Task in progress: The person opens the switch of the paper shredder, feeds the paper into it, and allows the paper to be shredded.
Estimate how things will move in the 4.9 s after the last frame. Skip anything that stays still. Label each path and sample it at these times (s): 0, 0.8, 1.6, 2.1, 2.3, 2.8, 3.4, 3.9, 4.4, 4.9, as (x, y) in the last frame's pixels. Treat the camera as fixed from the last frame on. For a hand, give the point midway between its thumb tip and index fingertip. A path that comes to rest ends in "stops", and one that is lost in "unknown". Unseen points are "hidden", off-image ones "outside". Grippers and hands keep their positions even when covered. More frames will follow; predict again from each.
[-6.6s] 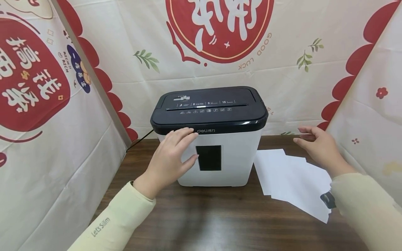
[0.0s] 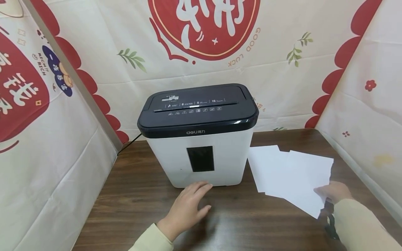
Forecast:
white paper sheet: (305, 182) (304, 179) (302, 178) (303, 174) (303, 172) (296, 171) (285, 181) (266, 186) (251, 189) (241, 191)
left hand: (218, 196) (218, 197) (215, 196) (214, 193) (214, 191) (216, 189) (221, 186) (225, 185) (224, 181) (222, 181)
right hand: (325, 188) (325, 187) (322, 182) (324, 181) (325, 181) (321, 181) (308, 186) (288, 187) (273, 187) (262, 186)

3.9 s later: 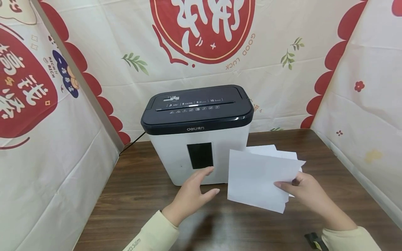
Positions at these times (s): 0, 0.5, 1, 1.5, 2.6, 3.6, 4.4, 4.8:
white paper sheet: (262, 180) (248, 183) (238, 184) (232, 184) (217, 167) (210, 149) (206, 123) (202, 106)
left hand: (223, 179) (222, 175) (220, 175) (215, 177) (200, 162) (189, 150) (178, 123) (171, 106)
right hand: (282, 181) (268, 181) (258, 180) (252, 180) (240, 170) (240, 150) (237, 122) (233, 103)

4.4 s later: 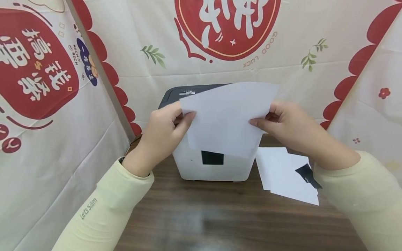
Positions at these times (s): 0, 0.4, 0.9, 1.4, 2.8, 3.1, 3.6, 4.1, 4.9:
white paper sheet: (226, 120) (224, 103) (224, 78) (224, 60) (215, 66) (215, 66) (214, 66) (212, 68) (212, 74)
left hand: (198, 118) (193, 100) (191, 80) (192, 62) (192, 62) (192, 63) (192, 62) (191, 66) (192, 72)
right hand: (256, 121) (254, 102) (258, 79) (259, 62) (245, 60) (244, 60) (243, 60) (241, 63) (239, 69)

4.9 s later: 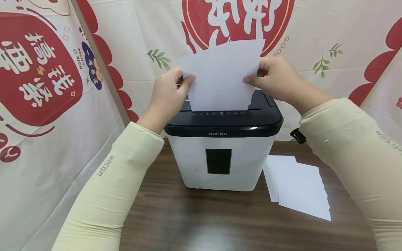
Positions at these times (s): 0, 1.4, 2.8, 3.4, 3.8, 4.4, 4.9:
white paper sheet: (220, 81) (222, 91) (220, 106) (220, 110) hidden hidden hidden
left hand: (200, 78) (204, 90) (205, 108) stops
right hand: (250, 76) (249, 89) (247, 105) (247, 106) (247, 107) (251, 105) (259, 100)

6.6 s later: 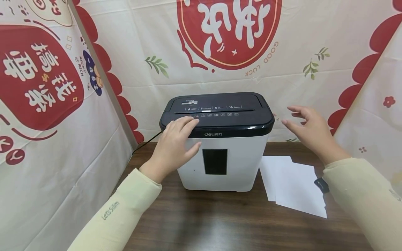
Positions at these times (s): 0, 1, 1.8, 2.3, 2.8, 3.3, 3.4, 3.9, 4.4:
left hand: (205, 131) (210, 158) (216, 176) (218, 182) (222, 190) (225, 195) (226, 196) (230, 200) (231, 201)
right hand: (291, 114) (297, 135) (306, 154) (311, 163) (316, 168) (317, 170) unknown

